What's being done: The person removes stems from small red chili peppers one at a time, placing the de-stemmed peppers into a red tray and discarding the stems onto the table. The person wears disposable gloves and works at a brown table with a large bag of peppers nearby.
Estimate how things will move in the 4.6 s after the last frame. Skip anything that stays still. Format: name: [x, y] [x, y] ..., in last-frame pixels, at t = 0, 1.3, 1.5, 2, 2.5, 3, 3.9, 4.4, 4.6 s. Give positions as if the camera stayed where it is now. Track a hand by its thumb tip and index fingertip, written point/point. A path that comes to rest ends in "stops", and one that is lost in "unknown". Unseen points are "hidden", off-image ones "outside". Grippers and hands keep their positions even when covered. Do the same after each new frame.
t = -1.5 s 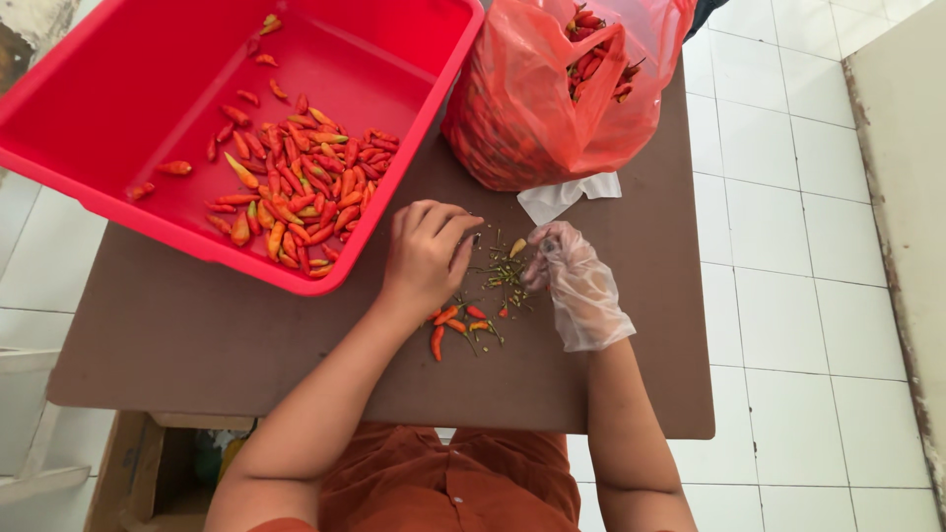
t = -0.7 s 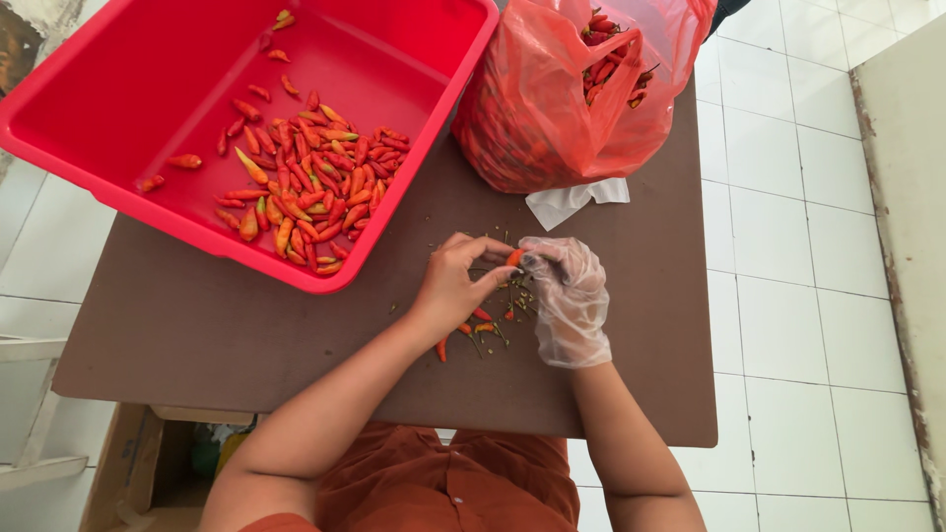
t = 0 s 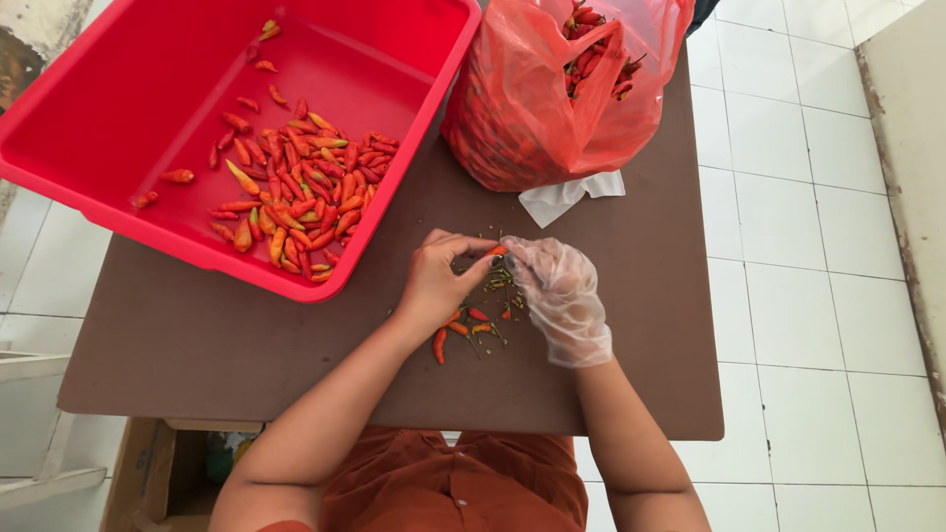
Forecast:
orange-red chili pepper: [497, 251] [498, 256] [496, 259] [337, 153] hidden hidden hidden hidden hidden
red chili pepper: [477, 313] [477, 313] [477, 313] [472, 308] hidden hidden [499, 252] stops
left hand: [488, 263]/[492, 243] [485, 260]/[491, 249] [484, 262]/[493, 253] [346, 168]/[328, 134] [453, 224]/[461, 196] [476, 256]/[482, 232] [487, 263]/[487, 249] [488, 270]/[490, 255] [485, 261]/[488, 246]
right hand: [511, 259]/[506, 242] [517, 257]/[511, 248] [512, 259]/[510, 255] [472, 316]/[477, 299] [485, 306]/[484, 293] [497, 287]/[497, 278] [509, 259]/[507, 240] [516, 257]/[514, 246] [526, 251]/[516, 247]

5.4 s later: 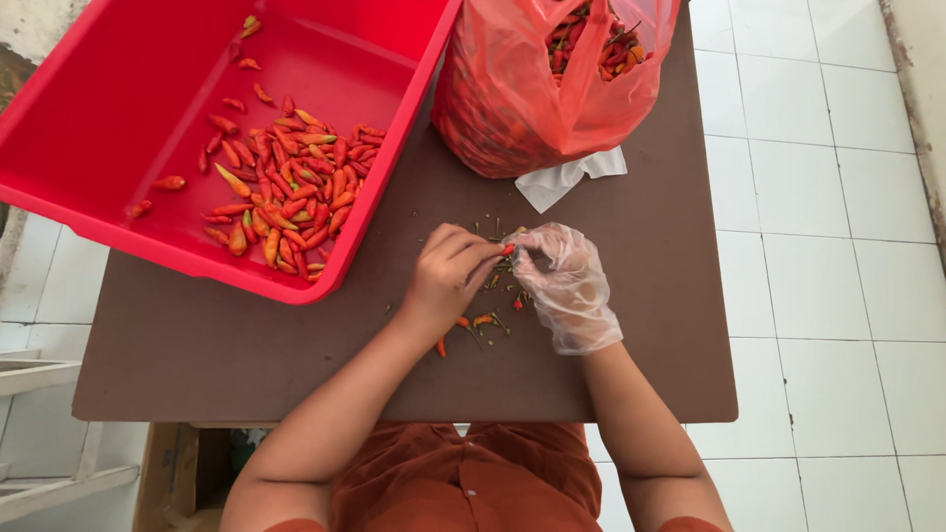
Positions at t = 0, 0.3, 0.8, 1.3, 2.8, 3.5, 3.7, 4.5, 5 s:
red chili pepper: [507, 250] [502, 241] [502, 242] [499, 246] [495, 241] [431, 194] hidden hidden hidden
plump orange chili pepper: [447, 309] [447, 309] [447, 309] [447, 309] [447, 309] [447, 309] [447, 309] [492, 251] [485, 246]
left hand: [496, 260]/[497, 248] [489, 251]/[489, 236] [487, 252]/[487, 241] [490, 257]/[488, 247] [483, 249]/[484, 240] [417, 207]/[405, 198] [302, 178]/[268, 122] [482, 255]/[488, 243] [476, 251]/[479, 237]
right hand: [520, 254]/[516, 243] [525, 239]/[517, 238] [510, 247]/[506, 229] [510, 248]/[509, 238] [533, 234]/[524, 220] [496, 276]/[495, 266] [468, 303]/[462, 289] [508, 253]/[511, 248] [515, 255]/[498, 236]

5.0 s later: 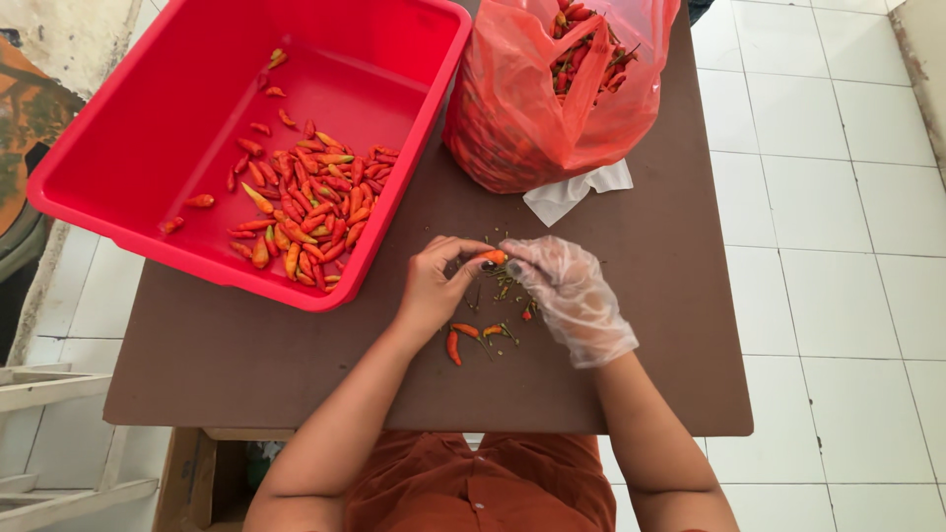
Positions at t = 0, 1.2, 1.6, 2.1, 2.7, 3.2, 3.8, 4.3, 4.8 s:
plump orange chili pepper: [494, 257] [497, 258] [506, 264] [494, 263] [498, 259] [501, 255] [504, 256] [406, 202] hidden
small yellow-orange chili pepper: [492, 330] [492, 330] [492, 330] [492, 330] [492, 330] [492, 330] [492, 330] [492, 330] [488, 288]
left hand: [485, 262]/[488, 249] [491, 267]/[494, 251] [495, 267]/[499, 255] [484, 251]/[492, 251] [489, 259]/[494, 255] [489, 253]/[495, 258] [494, 256]/[496, 258] [389, 215]/[380, 212] [481, 230]/[473, 192]
right hand: [522, 265]/[506, 246] [526, 259]/[515, 251] [521, 270]/[515, 257] [527, 257]/[521, 250] [518, 264]/[506, 250] [524, 249]/[518, 241] [513, 265]/[509, 256] [504, 305]/[501, 290] [496, 294]/[495, 284]

